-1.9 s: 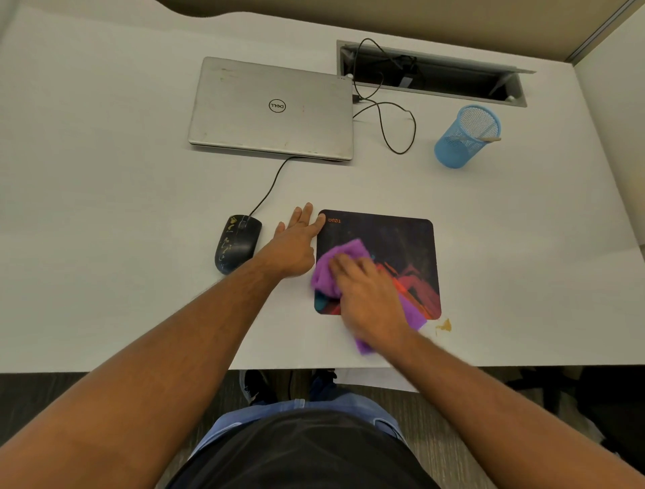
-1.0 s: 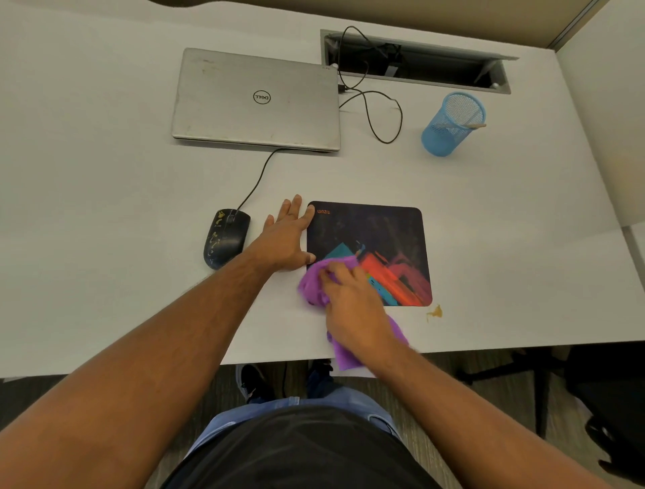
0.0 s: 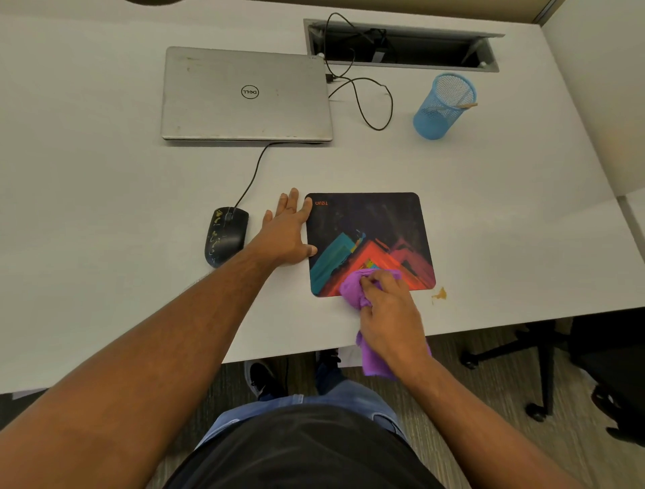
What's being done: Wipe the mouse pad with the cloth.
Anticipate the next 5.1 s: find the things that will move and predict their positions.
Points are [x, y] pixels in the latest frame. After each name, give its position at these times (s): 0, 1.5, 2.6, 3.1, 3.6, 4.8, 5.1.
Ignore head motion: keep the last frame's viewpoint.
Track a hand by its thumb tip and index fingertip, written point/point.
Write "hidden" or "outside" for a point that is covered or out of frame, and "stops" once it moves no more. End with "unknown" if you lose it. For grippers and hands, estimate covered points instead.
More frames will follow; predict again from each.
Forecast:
purple cloth: [381, 318] [376, 300] [364, 318] [349, 305] [360, 291] [365, 247] [358, 250]
right hand: [360, 303]/[361, 279] [353, 291]/[358, 260] [345, 304]/[342, 271] [319, 295]/[315, 260] [326, 274]/[330, 244] [336, 239]/[329, 209] [324, 256]/[315, 221]

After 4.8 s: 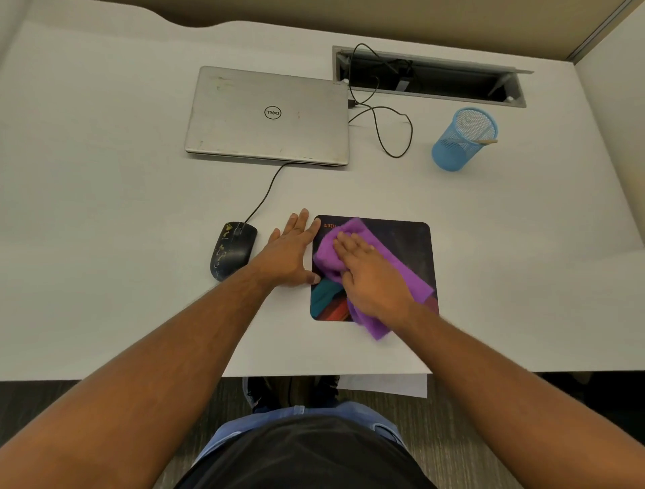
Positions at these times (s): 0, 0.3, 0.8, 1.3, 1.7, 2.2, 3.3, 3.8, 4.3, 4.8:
purple cloth: [370, 274] [362, 277] [357, 256] [355, 255] [361, 271] [361, 286] [362, 290] [353, 279] [356, 270] [351, 251]
right hand: [341, 263]/[338, 232] [327, 279]/[322, 243] [321, 261]/[318, 224] [323, 253]/[318, 216] [333, 265]/[330, 228] [331, 278]/[320, 243] [329, 291]/[327, 253] [324, 278]/[324, 242] [322, 267]/[322, 230] [322, 253]/[320, 217]

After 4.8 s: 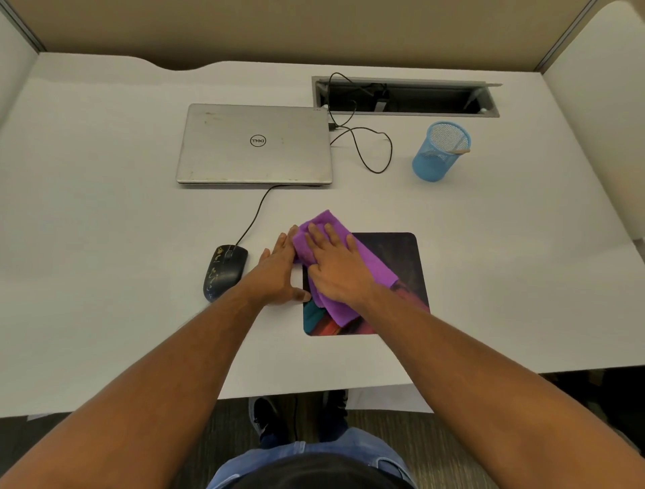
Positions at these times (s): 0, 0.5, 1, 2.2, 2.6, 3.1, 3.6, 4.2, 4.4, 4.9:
purple cloth: [340, 265] [346, 268] [343, 268] [351, 328] [358, 326] [366, 288] [400, 269] [376, 281] [385, 276] [395, 294]
left hand: [312, 296]/[298, 228] [311, 295]/[301, 230] [309, 295]/[299, 230] [303, 264]/[301, 234] [319, 281]/[302, 234] [326, 294]/[302, 232] [325, 295]/[305, 233] stops
right hand: [312, 269]/[308, 235] [317, 260]/[320, 226] [314, 273]/[309, 236] [324, 332]/[315, 296] [325, 326]/[328, 287] [335, 282]/[342, 249] [363, 261]/[378, 232] [340, 278]/[352, 243] [370, 260]/[380, 230] [372, 283]/[387, 250]

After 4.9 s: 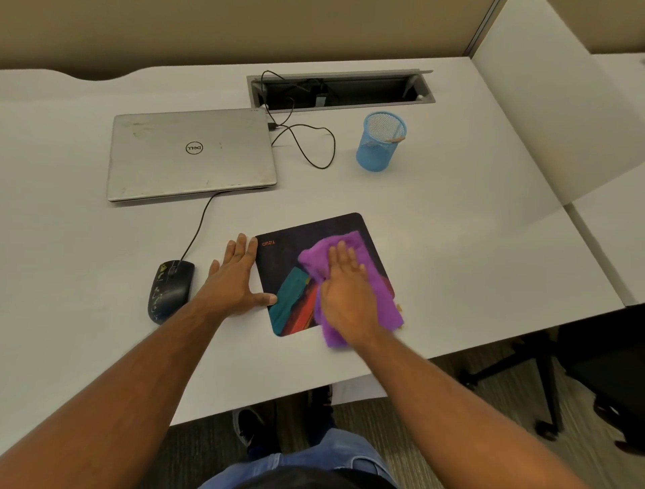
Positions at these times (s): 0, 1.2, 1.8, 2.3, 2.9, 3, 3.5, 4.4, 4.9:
purple cloth: [351, 287] [371, 294] [380, 289] [375, 285] [365, 296] [370, 293] [338, 306] [436, 337] [394, 349]
left hand: [277, 298]/[252, 238] [277, 299]/[252, 238] [276, 299]/[252, 238] [275, 265]/[252, 241] [258, 247]/[255, 234] [258, 247]/[255, 232] [289, 283]/[290, 235] [294, 291]/[290, 236] [295, 291]/[289, 236]
right hand: [327, 279]/[338, 244] [342, 296]/[363, 254] [351, 274]/[363, 253] [355, 261]/[378, 243] [358, 262]/[374, 253] [367, 253]/[376, 254] [309, 286]/[317, 254] [410, 346]/[424, 320] [386, 348]/[399, 322]

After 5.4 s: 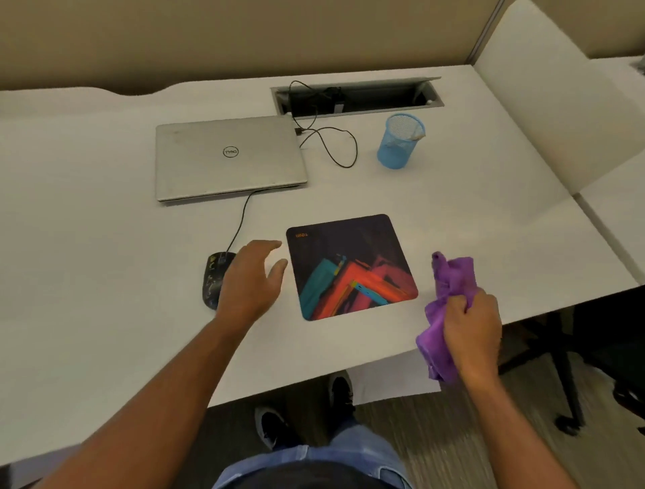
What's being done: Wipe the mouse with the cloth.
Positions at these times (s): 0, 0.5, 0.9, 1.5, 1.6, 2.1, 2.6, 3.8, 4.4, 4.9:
purple cloth: [448, 314] [310, 295] [255, 256] [245, 270] [246, 271] [243, 279] [249, 288] [251, 269] [242, 298] [241, 279]
left hand: [286, 261]/[277, 240] [224, 312]/[194, 249] [226, 316]/[206, 253] [238, 309]/[206, 247] [239, 308]/[206, 247] [231, 299]/[205, 248] [229, 314]/[211, 250] [231, 316]/[215, 251] [231, 313]/[213, 251] [231, 310]/[207, 248]
right hand: [460, 294]/[456, 301] [307, 245]/[298, 252] [244, 256]/[243, 236] [217, 275]/[215, 266] [221, 281]/[214, 255] [235, 307]/[208, 286] [243, 319]/[215, 299] [242, 264]/[242, 266] [232, 300]/[223, 297] [219, 296]/[210, 275]

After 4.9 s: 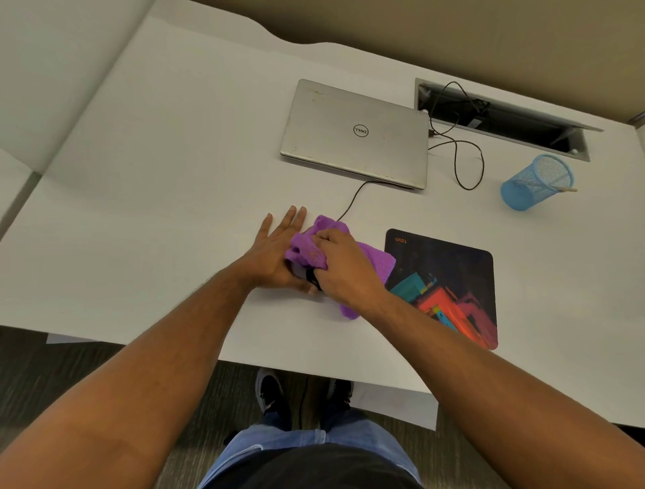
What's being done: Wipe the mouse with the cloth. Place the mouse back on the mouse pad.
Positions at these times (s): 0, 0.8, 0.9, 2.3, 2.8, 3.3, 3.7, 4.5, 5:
purple cloth: [339, 261] [353, 292] [352, 288] [338, 270] [355, 344] [511, 433] [571, 432] [567, 322] [558, 318]
black wired mouse: [321, 265] [327, 254] [327, 252] [312, 217] [330, 243] [354, 256] stops
left hand: [319, 287]/[315, 218] [319, 290]/[315, 220] [322, 287]/[314, 219] [327, 245]/[304, 183] [339, 277]/[326, 214] [361, 290]/[353, 228] [354, 290]/[355, 228] stops
right hand: [314, 269]/[311, 245] [333, 315]/[324, 296] [327, 302]/[320, 298] [319, 258]/[310, 242] [349, 357]/[331, 340] [492, 438]/[487, 418] [591, 415]/[592, 398] [570, 294]/[567, 291] [520, 293]/[547, 272]

